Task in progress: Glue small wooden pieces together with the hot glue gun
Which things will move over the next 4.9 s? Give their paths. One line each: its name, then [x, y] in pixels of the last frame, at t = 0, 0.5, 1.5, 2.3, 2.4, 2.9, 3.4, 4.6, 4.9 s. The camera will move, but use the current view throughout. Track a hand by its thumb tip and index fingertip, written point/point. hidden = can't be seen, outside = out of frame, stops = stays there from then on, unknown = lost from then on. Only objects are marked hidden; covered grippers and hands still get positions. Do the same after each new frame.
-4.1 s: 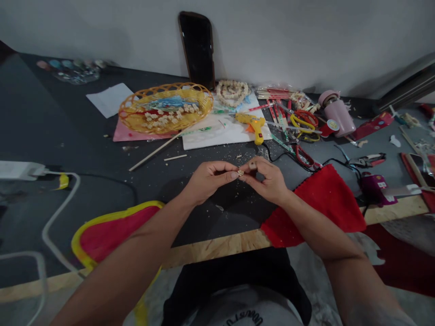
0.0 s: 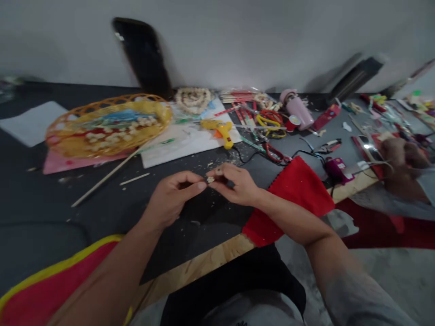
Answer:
small wooden flower piece: [210, 179] [208, 179] [219, 170] [213, 182] [214, 182] [190, 173] hidden hidden hidden
left hand: [209, 185]/[203, 185] [208, 182]/[198, 180] [212, 180]/[211, 176] [217, 185]/[216, 183] [217, 185]/[216, 184] [195, 175]/[192, 170] [118, 134]/[117, 126] [110, 119]/[97, 111] [85, 114]/[80, 106]
right hand: [210, 184]/[208, 180] [207, 184]/[207, 183] [220, 174]/[219, 173] [214, 186]/[213, 188] [214, 186]/[213, 189] [230, 164]/[241, 179] [223, 173]/[236, 181] [222, 171]/[221, 171] [222, 172]/[220, 173]

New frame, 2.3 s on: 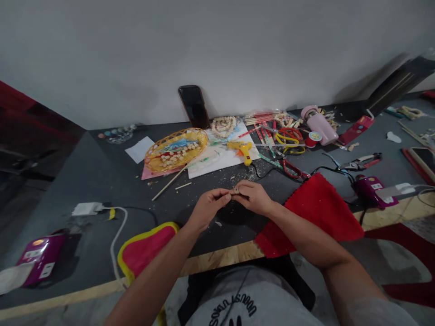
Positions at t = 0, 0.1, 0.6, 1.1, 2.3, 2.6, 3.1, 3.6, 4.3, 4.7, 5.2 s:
small wooden flower piece: [232, 193] [232, 193] [216, 186] hidden hidden hidden hidden hidden hidden hidden hidden
left hand: [233, 196]/[235, 194] [233, 196]/[234, 194] [218, 187]/[218, 183] [176, 158]/[176, 152] [173, 146]/[167, 141] [162, 144]/[159, 139] [175, 153]/[179, 152] [172, 159]/[180, 157] [192, 158]/[199, 154] [239, 198]/[239, 186] [220, 183]/[225, 186]
right hand: [232, 196]/[231, 198] [232, 196]/[231, 198] [244, 180]/[254, 192] [239, 187]/[250, 194] [240, 185]/[239, 184] [239, 185]/[239, 185] [239, 185]/[239, 187] [237, 186]/[237, 188] [247, 174]/[239, 177] [254, 177]/[232, 179] [251, 176]/[237, 171]

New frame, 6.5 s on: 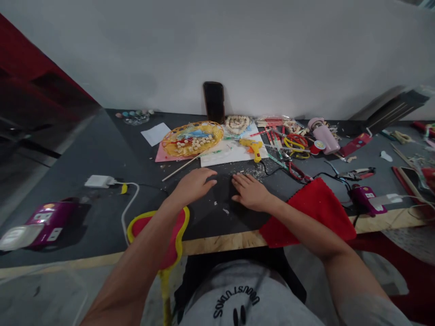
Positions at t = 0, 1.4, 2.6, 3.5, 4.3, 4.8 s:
small white paper square: [156, 134] [156, 134] [156, 134] [155, 131] [241, 196] [217, 173]
left hand: [215, 181]/[217, 175] [201, 155]/[200, 150] [205, 161]/[207, 151] [161, 137]/[155, 133] [225, 188]/[231, 191] [195, 171]/[201, 171]
right hand: [232, 199]/[230, 183] [257, 182]/[256, 177] [261, 172]/[266, 184] [258, 174]/[261, 183] [262, 179]/[260, 182] [241, 205]/[241, 186]

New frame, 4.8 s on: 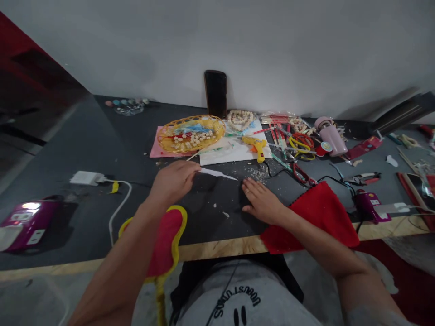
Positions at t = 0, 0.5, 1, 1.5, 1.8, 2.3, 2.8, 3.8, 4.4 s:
yellow woven basket: [192, 134] [192, 134] [192, 134] [192, 134] [192, 134] [192, 134] [191, 132] [211, 148] [210, 148]
small white paper square: [217, 174] [212, 163] [223, 182] [253, 190] [252, 191] [244, 202] stops
left hand: [194, 171]/[200, 170] [185, 162]/[191, 162] [202, 177]/[208, 178] [213, 197]/[222, 196] [237, 208]/[244, 200] [201, 171]/[204, 161] [177, 146]/[177, 151] [202, 157]/[207, 157] [206, 160]/[206, 161]
right hand: [242, 208]/[242, 187] [223, 211]/[221, 191] [236, 192]/[238, 175] [266, 200]/[262, 188] [266, 201]/[258, 198] [271, 190]/[273, 194] [261, 194]/[257, 187] [268, 189]/[266, 185] [263, 192]/[258, 189]

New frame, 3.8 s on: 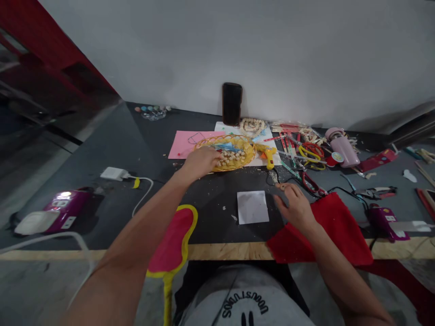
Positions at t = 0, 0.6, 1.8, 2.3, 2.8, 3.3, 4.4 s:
left hand: [215, 160]/[220, 160] [219, 162]/[219, 164] [241, 195]/[244, 196] [242, 209]/[246, 198] [244, 211]/[246, 197] [244, 211]/[246, 197] [244, 207]/[244, 197]
right hand: [277, 194]/[276, 191] [272, 198]/[267, 194] [254, 200]/[252, 198] [256, 210]/[258, 213] [255, 215]/[257, 216] [255, 206]/[256, 204] [256, 191]/[255, 192]

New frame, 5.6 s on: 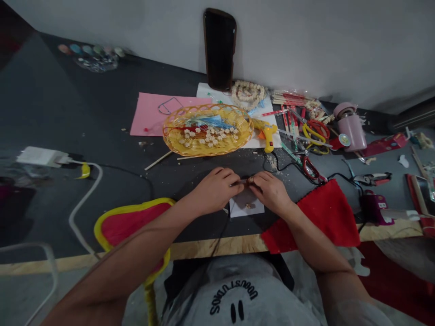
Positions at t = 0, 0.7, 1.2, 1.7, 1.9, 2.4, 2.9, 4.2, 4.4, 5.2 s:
tiny wooden pieces: hidden hidden hidden [262, 173] [261, 180] [253, 182] [243, 206] stops
right hand: [250, 184]/[247, 186] [228, 132]/[226, 131] [224, 131]/[225, 132] [260, 175]/[257, 174] [258, 183]/[258, 185] [254, 186]/[253, 184] stops

